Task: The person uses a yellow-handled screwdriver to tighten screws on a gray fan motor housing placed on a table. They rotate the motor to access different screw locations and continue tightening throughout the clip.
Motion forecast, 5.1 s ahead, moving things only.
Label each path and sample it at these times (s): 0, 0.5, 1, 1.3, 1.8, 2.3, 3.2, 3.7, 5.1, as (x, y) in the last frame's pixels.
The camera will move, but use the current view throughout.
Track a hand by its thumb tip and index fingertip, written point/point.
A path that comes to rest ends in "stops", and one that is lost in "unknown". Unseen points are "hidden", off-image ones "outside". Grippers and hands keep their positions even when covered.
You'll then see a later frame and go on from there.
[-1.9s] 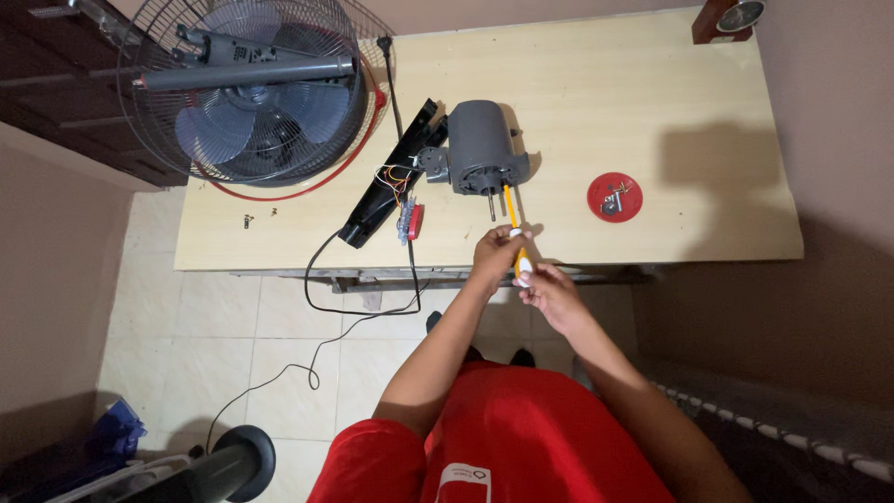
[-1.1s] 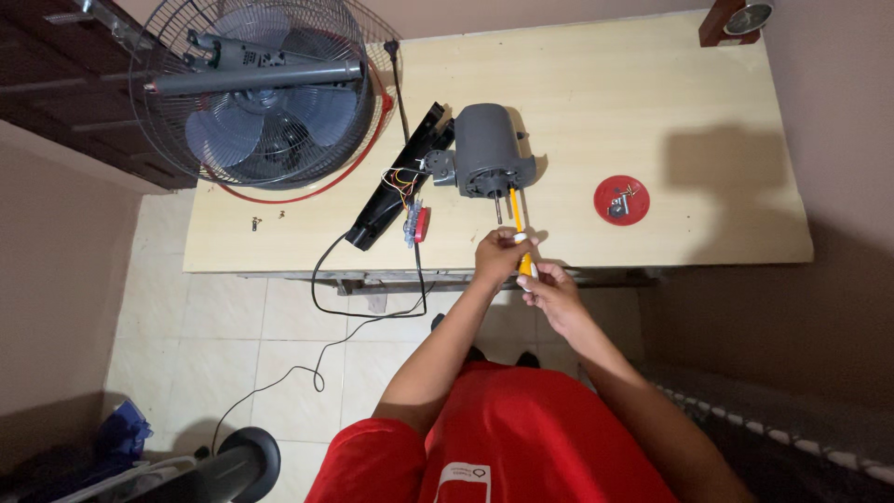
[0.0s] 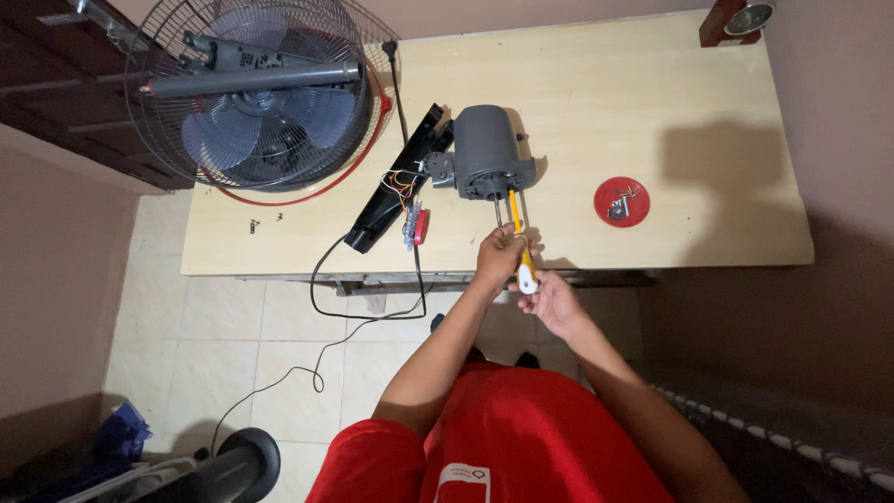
yellow and white screwdriver: (521, 240) (524, 240) (522, 240) (526, 240) (525, 241) (529, 249) (594, 326) (612, 337) (521, 271)
small metal screw: hidden hidden hidden hidden hidden hidden (594, 204) (625, 212) hidden
left hand: (523, 239)/(519, 227) (528, 245)/(514, 232) (530, 241)/(517, 230) (530, 245)/(517, 231) (530, 244)/(519, 232) (530, 246)/(522, 235) (596, 202)/(593, 200) (620, 212)/(622, 206) (495, 233)/(494, 222)
right hand: (536, 271)/(521, 273) (523, 279)/(531, 269) (523, 278)/(526, 272) (527, 273)/(526, 270) (528, 276)/(528, 270) (535, 287)/(532, 281) (597, 360)/(593, 362) (613, 372)/(609, 371) (533, 300)/(526, 300)

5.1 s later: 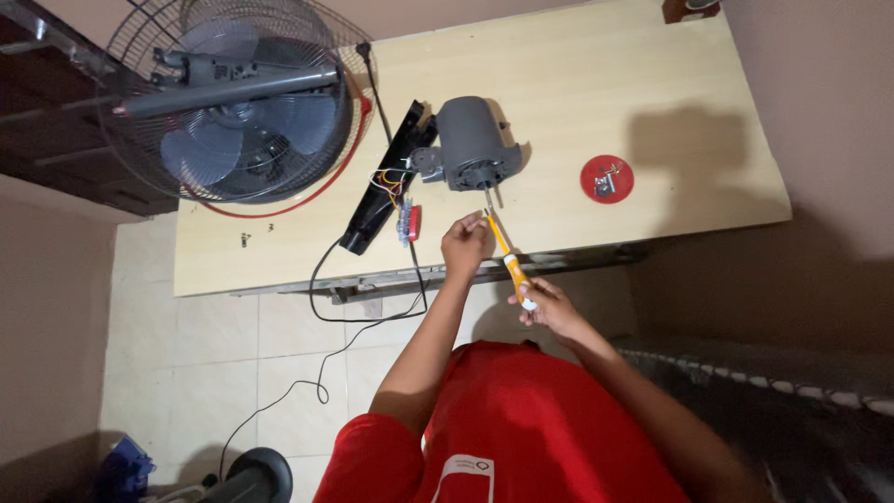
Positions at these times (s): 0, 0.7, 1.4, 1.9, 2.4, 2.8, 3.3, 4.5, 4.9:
yellow and white screwdriver: (510, 260) (502, 234) stops
left hand: (480, 226)/(479, 216) (498, 210)/(497, 198) stops
right hand: (524, 287)/(517, 288) (508, 262)/(501, 267) (501, 268)/(507, 263) (501, 268)/(504, 265) (502, 266)/(504, 265) (501, 265)/(503, 265) (501, 266)/(503, 265) (505, 269)/(508, 260) (507, 267)/(510, 260)

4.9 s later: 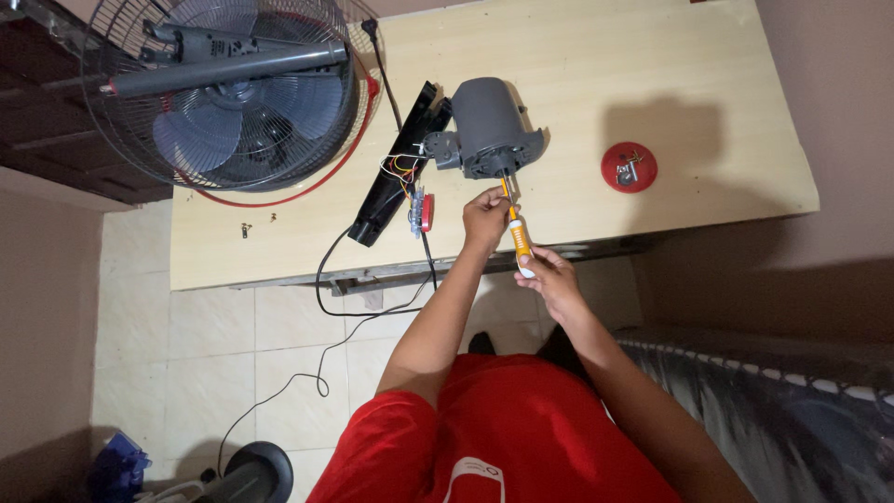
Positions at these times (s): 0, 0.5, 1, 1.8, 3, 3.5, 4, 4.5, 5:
yellow and white screwdriver: (515, 225) (517, 223) (513, 223) (514, 224) (511, 227) (509, 225) (512, 227) (518, 237) (532, 268)
left hand: (508, 202)/(509, 190) (514, 201)/(510, 197) (508, 200)/(514, 200) (506, 199)/(509, 195) (504, 201)/(504, 192) (508, 200)/(501, 199) (505, 201)/(504, 197) (504, 203)/(505, 198) (494, 180)/(489, 174)
right hand: (525, 257)/(526, 250) (519, 262)/(528, 247) (533, 252)/(523, 251) (529, 250)/(521, 248) (530, 247)/(508, 254) (510, 258)/(517, 249) (519, 253)/(515, 249) (525, 263)/(521, 259) (541, 292)/(534, 290)

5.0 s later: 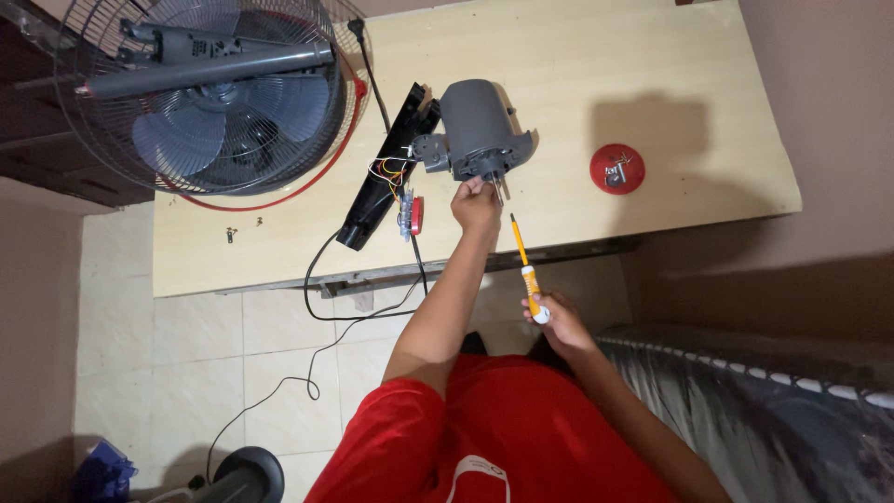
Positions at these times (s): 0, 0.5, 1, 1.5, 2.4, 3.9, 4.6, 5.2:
yellow and white screwdriver: (528, 271) (533, 269) (535, 270) (525, 214) (511, 204) (509, 191) stops
left hand: (489, 183)/(484, 177) (488, 180)/(485, 180) (487, 180)/(484, 181) (486, 188)/(490, 184) (510, 187)/(501, 176) (514, 176)/(504, 185) (511, 185)/(507, 187) (515, 183)/(514, 196)
right hand: (537, 295)/(531, 292) (543, 294)/(536, 291) (544, 295)/(539, 292) (539, 241)/(530, 238) (526, 227)/(518, 230) (527, 200)/(512, 204) (510, 205)/(504, 216) (513, 205)/(506, 212)

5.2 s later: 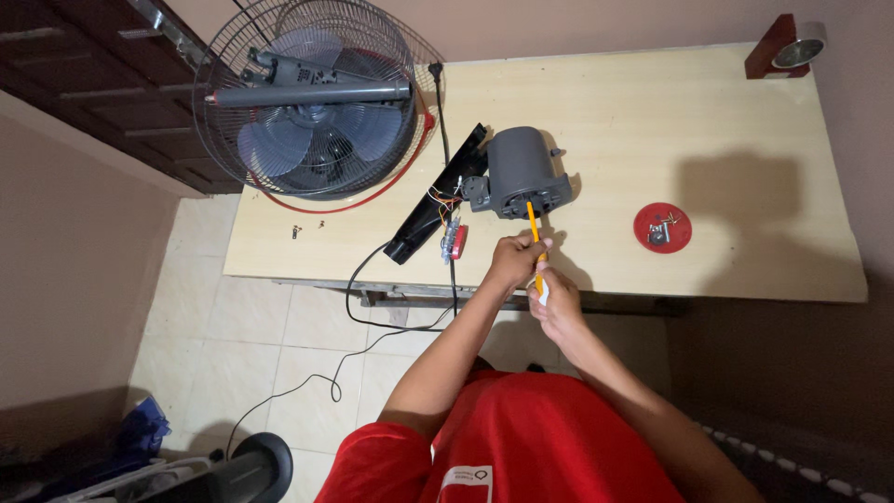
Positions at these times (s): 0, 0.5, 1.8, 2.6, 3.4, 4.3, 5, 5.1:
left hand: (549, 241)/(547, 253) (554, 245)/(559, 247) (551, 261)/(547, 253) stops
right hand: (543, 264)/(535, 269) (547, 270)/(543, 278) (569, 282)/(543, 289) (536, 303)/(551, 293) (540, 301)/(553, 292) (540, 299)/(556, 293) (556, 291)/(546, 294) (545, 294)/(549, 297)

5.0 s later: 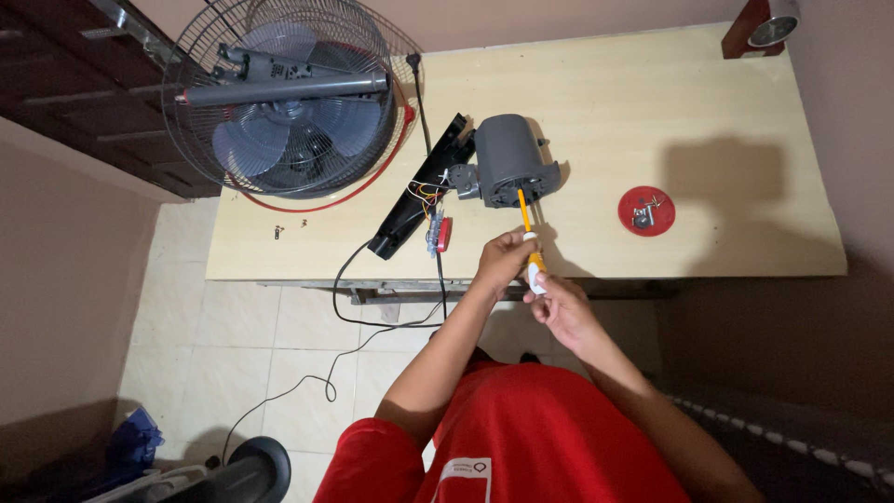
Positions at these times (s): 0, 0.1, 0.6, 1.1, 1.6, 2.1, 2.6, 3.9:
left hand: (535, 242)/(536, 240) (540, 243)/(532, 242) (530, 241)/(526, 231) (538, 238)/(517, 241) (527, 233)/(528, 234) (539, 242)/(523, 242) (530, 233)/(535, 236) (545, 247)/(538, 243)

